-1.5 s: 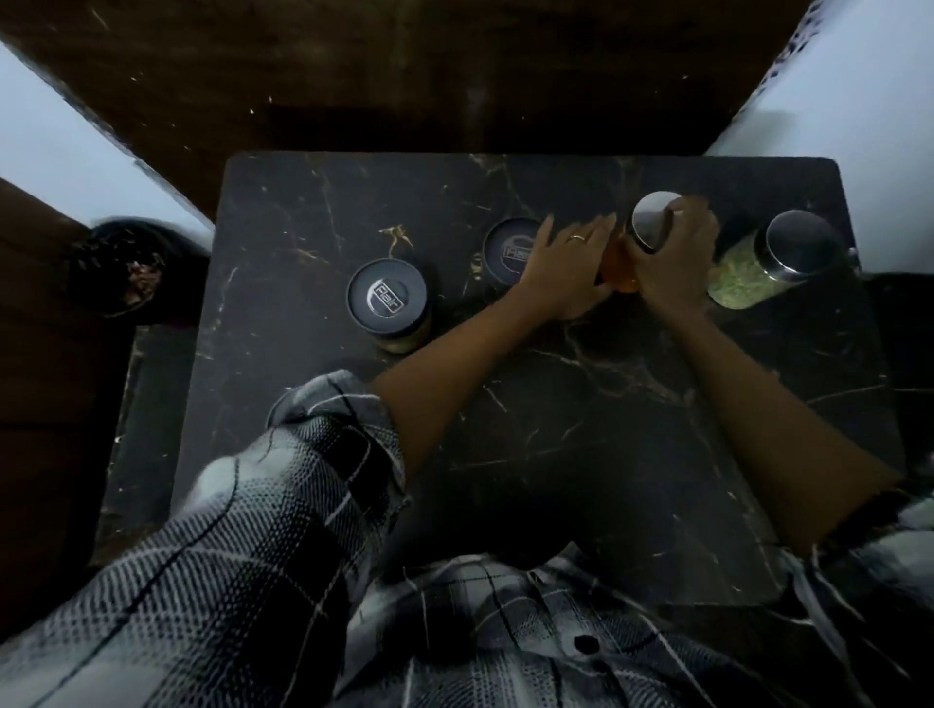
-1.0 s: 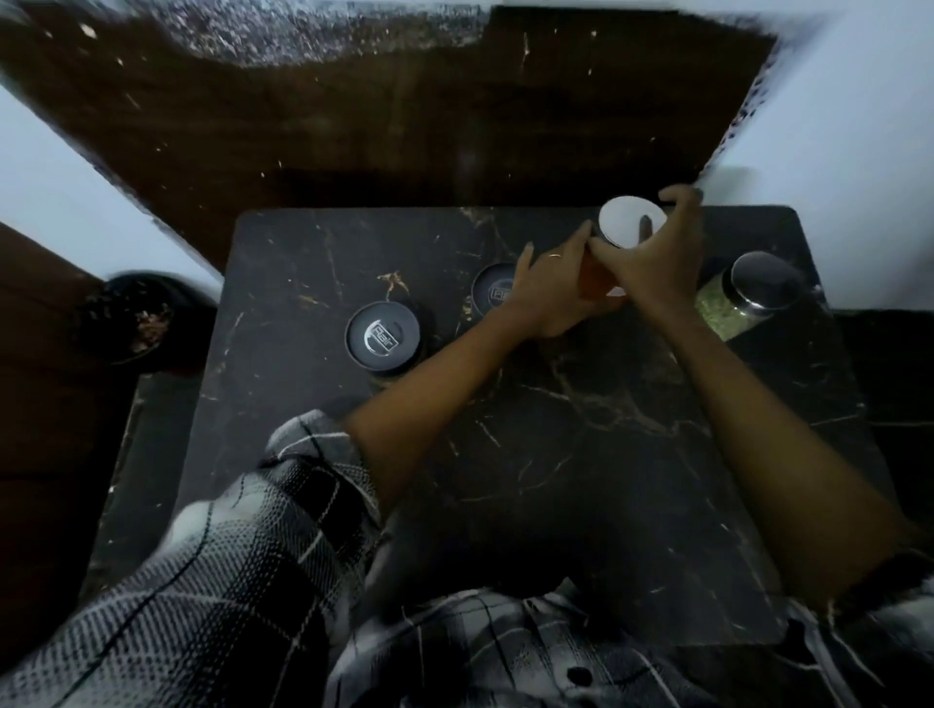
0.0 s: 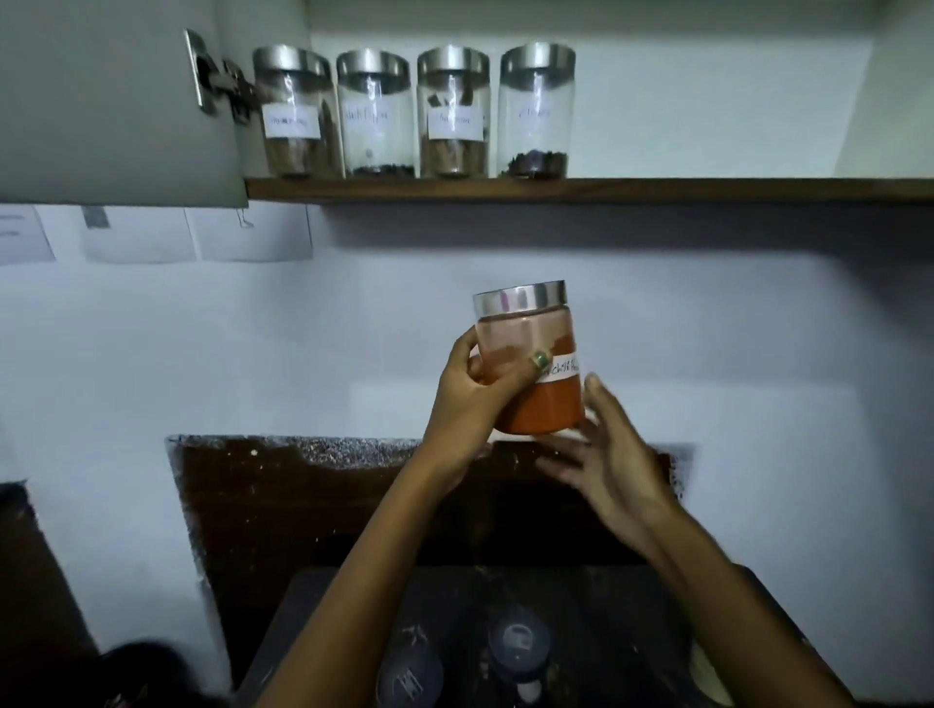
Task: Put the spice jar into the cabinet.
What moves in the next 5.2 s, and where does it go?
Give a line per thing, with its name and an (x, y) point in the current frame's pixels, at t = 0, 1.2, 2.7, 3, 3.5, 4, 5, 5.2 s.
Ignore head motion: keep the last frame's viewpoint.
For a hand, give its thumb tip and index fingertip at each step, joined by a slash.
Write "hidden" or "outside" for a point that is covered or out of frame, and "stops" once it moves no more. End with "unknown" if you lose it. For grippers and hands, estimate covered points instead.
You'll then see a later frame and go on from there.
red chilli powder jar with silver lid: (528, 358) (624, 195) (619, 118) stops
fennel jar with silver lid: (706, 672) (706, 672) (706, 672) (706, 672) (706, 672) (721, 642) (626, 392) (618, 298)
left hand: (551, 361)/(511, 329) (577, 171)/(587, 155) (670, 259)/(638, 192) (720, 401)/(700, 347) (718, 651)/(690, 569) (736, 662)/(701, 603) (638, 355)/(611, 350) (605, 247)/(621, 268)
right hand: (591, 380)/(552, 380) (595, 233)/(645, 166) (642, 205)/(685, 156) (711, 368)/(721, 329) (753, 653)/(769, 592) (717, 654)/(747, 626) (649, 384)/(658, 356) (671, 337)/(626, 333)

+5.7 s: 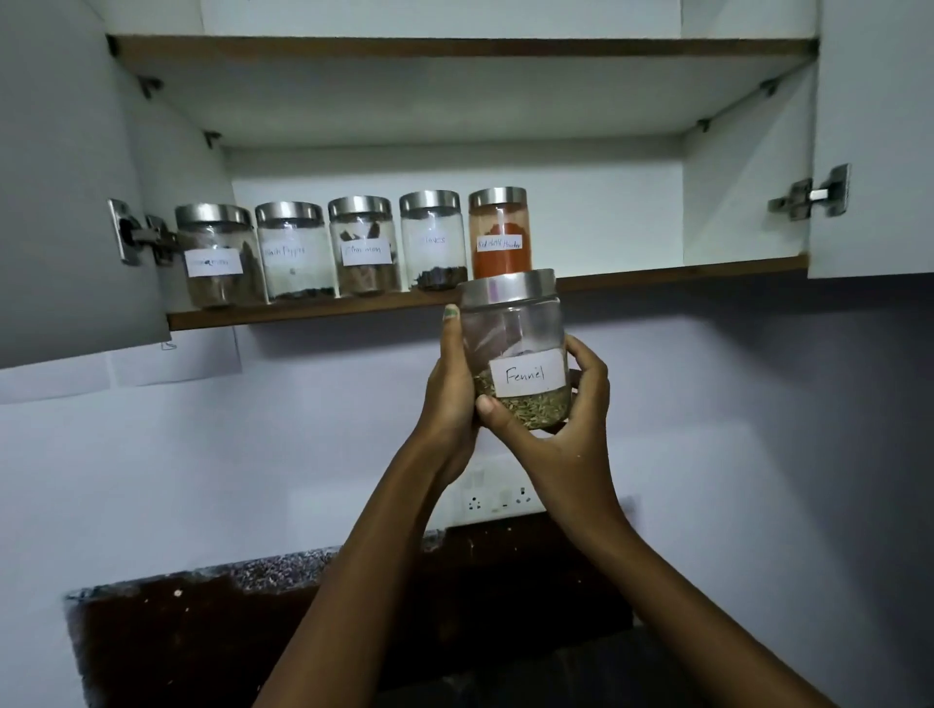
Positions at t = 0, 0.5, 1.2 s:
fennel jar with silver lid: (517, 350) (596, 250) (561, 230)
left hand: (455, 308)/(511, 320) (565, 301)/(556, 272) (593, 324)/(553, 270)
right hand: (485, 404)/(554, 334) (558, 293)/(633, 249) (543, 253)/(590, 233)

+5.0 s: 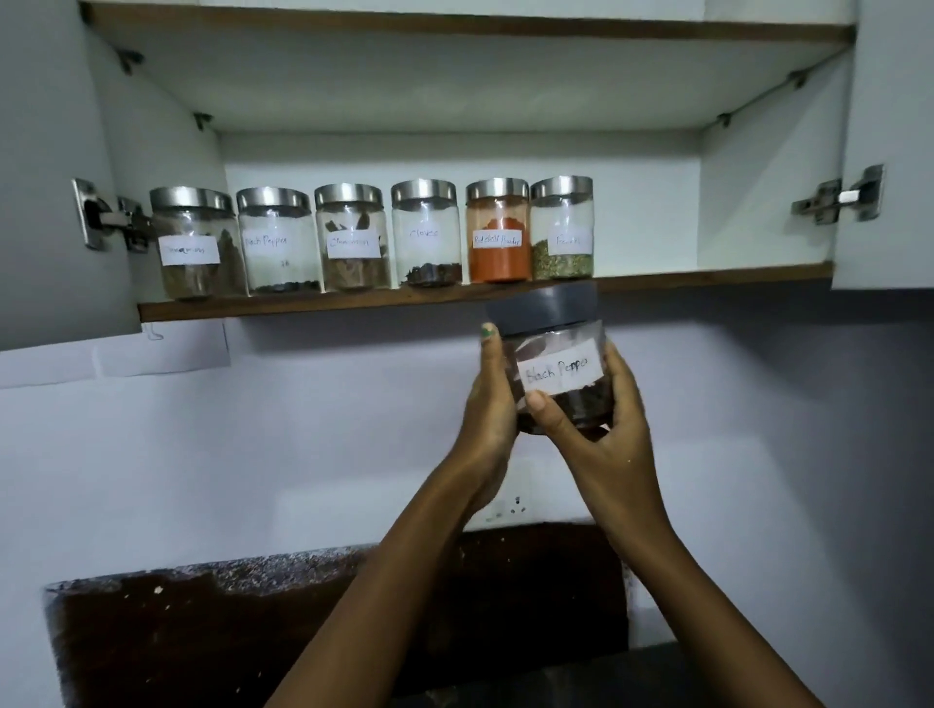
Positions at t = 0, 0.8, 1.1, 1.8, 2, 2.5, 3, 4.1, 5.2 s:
black pepper jar with grey lid: (555, 359) (639, 227) (628, 230) stops
garam masala jar with grey lid: outside outside outside outside outside outside outside (517, 395) (716, 233)
left hand: (495, 326)/(560, 340) (654, 307)/(610, 252) (646, 317)/(604, 262) (562, 449)/(541, 384) (448, 601)/(429, 535) outside outside (525, 389)/(496, 389) (726, 314)/(681, 248)
right hand: (538, 401)/(597, 328) (621, 244)/(672, 219) (610, 247)/(660, 232) (567, 415)/(598, 376) (496, 616)/(508, 555) outside outside (467, 449)/(556, 343) (669, 270)/(779, 187)

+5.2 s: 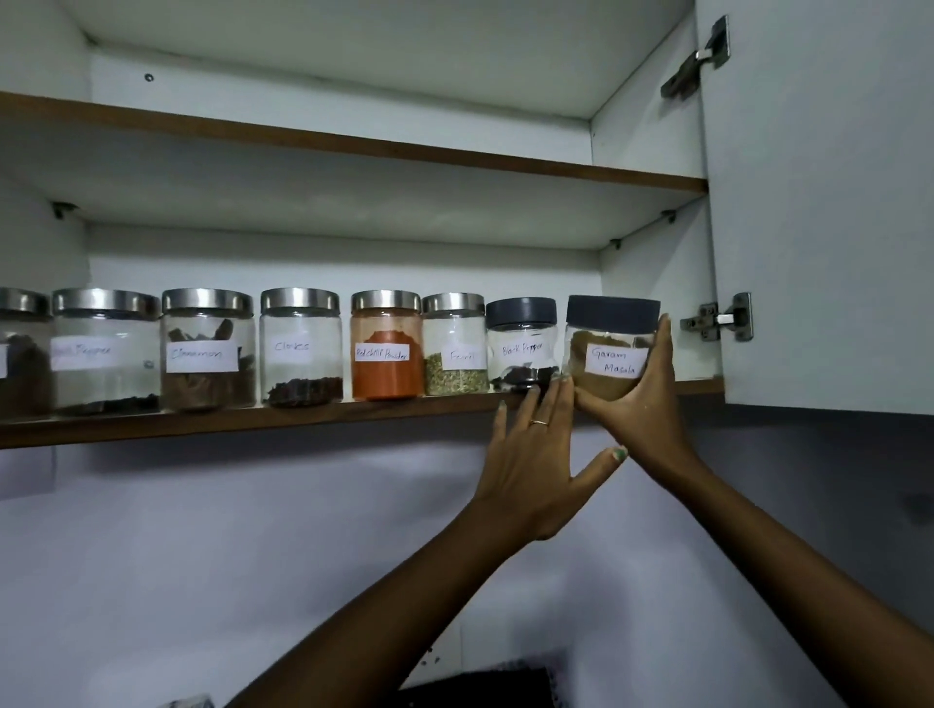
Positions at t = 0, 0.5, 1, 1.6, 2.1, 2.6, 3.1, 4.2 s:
garam masala jar with grey lid: (610, 349) (587, 340) stops
coriander powder jar with grey lid: outside outside outside outside outside outside (228, 691) (312, 542)
left hand: (620, 445)/(572, 368) (597, 449)/(573, 373) (585, 441)/(564, 369) outside outside outside (182, 666)/(243, 649) (246, 517)/(338, 523)
right hand: (563, 390)/(659, 311) (559, 367)/(624, 313) (572, 371)/(637, 320) outside outside outside outside (265, 650)/(353, 521)

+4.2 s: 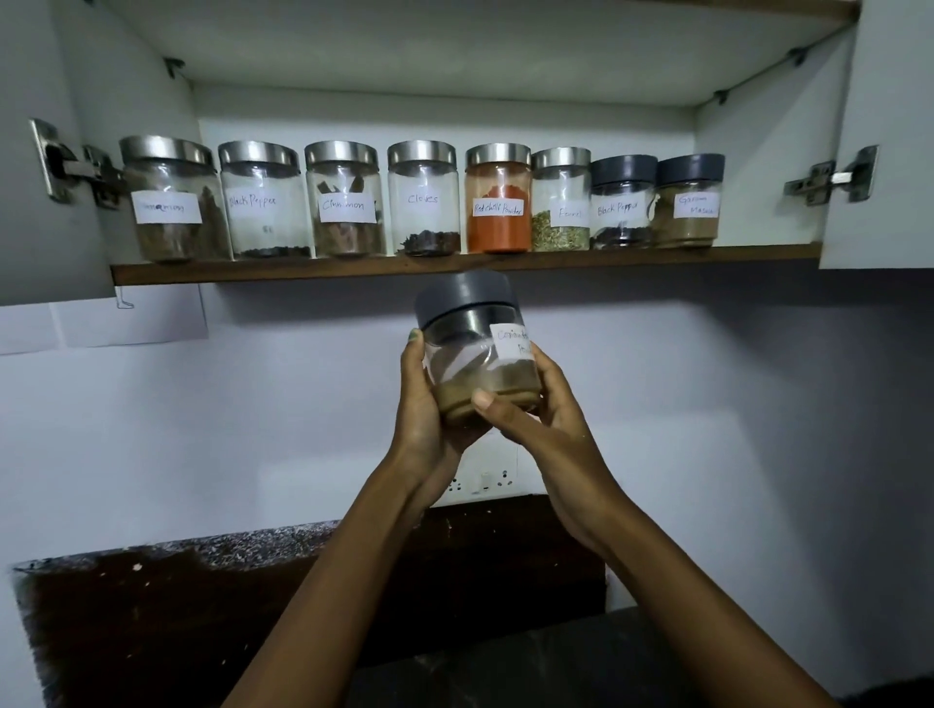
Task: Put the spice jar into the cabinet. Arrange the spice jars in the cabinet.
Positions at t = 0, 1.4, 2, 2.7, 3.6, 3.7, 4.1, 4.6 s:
coriander powder jar with grey lid: (479, 347) (809, 183) (756, 199) (759, 193) hidden hidden hidden hidden
brown whole spice jar with silver lid: (174, 200) (174, 200) (174, 200) (174, 200) (174, 200) (174, 200) (203, 205) (206, 207)
left hand: (425, 329)/(489, 340) (792, 244)/(743, 200) (735, 306)/(732, 231) (736, 296)/(735, 231) (358, 284)/(374, 215) (300, 275)/(317, 203) (140, 191)/(134, 109) (155, 176)/(163, 114)
right hand: (478, 400)/(509, 334) (744, 219)/(861, 166) (716, 233)/(795, 178) (730, 243)/(754, 219) (341, 259)/(331, 238) (299, 254)/(296, 242) (243, 205)/(213, 148) (269, 181)/(240, 122)

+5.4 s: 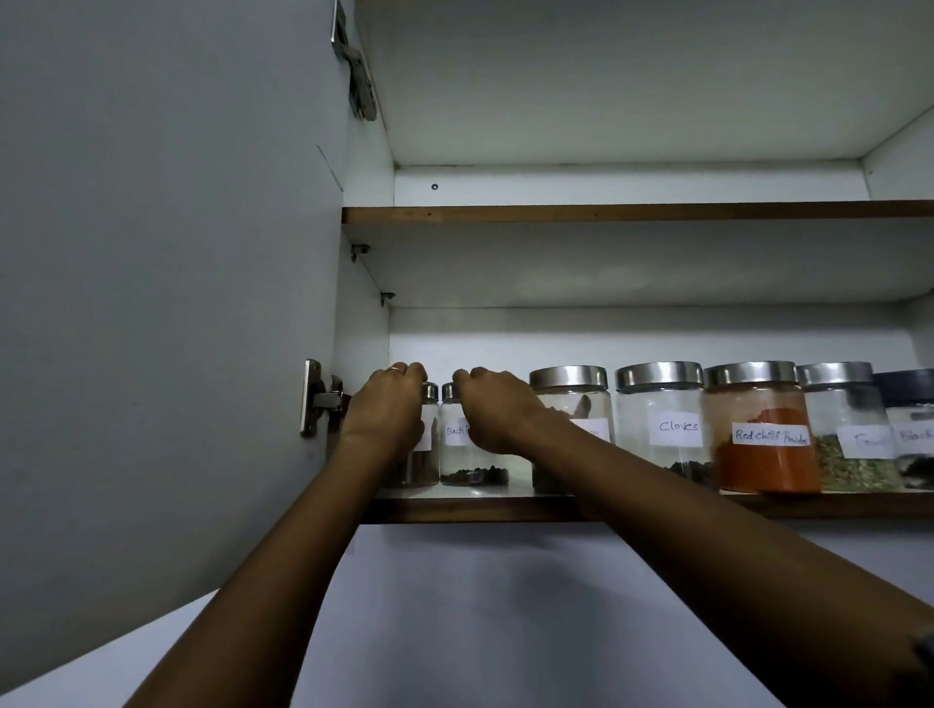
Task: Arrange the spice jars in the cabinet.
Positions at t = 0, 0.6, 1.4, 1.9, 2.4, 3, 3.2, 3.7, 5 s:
brown whole spice jar with silver lid: (417, 435) (415, 445) (412, 457) (428, 444) stops
black pepper jar with silver lid: (473, 435) (465, 438) (460, 445) (470, 455) stops
cinnamon jar with silver lid: (572, 416) (572, 416) (572, 416) (572, 416) (572, 416) (572, 416) (573, 431) (573, 429) (517, 433)
cloves jar with silver lid: (664, 422) (664, 422) (664, 422) (664, 422) (664, 422) (664, 422) (666, 427) (657, 427) (572, 434)
left hand: (405, 410)/(417, 375) (405, 415)/(418, 385) (405, 446)/(423, 385) (423, 394)/(425, 380) (473, 313)/(481, 313) (592, 349)/(596, 335) (568, 373)/(577, 361) (544, 383)/(584, 368) (504, 423)/(521, 390)
right hand: (474, 413)/(460, 382) (463, 420)/(452, 392) (463, 442)/(450, 389) (435, 403)/(430, 377) (490, 320)/(484, 312) (710, 356)/(673, 339) (740, 384)/(678, 364) (724, 387)/(656, 357) (590, 412)/(570, 397)

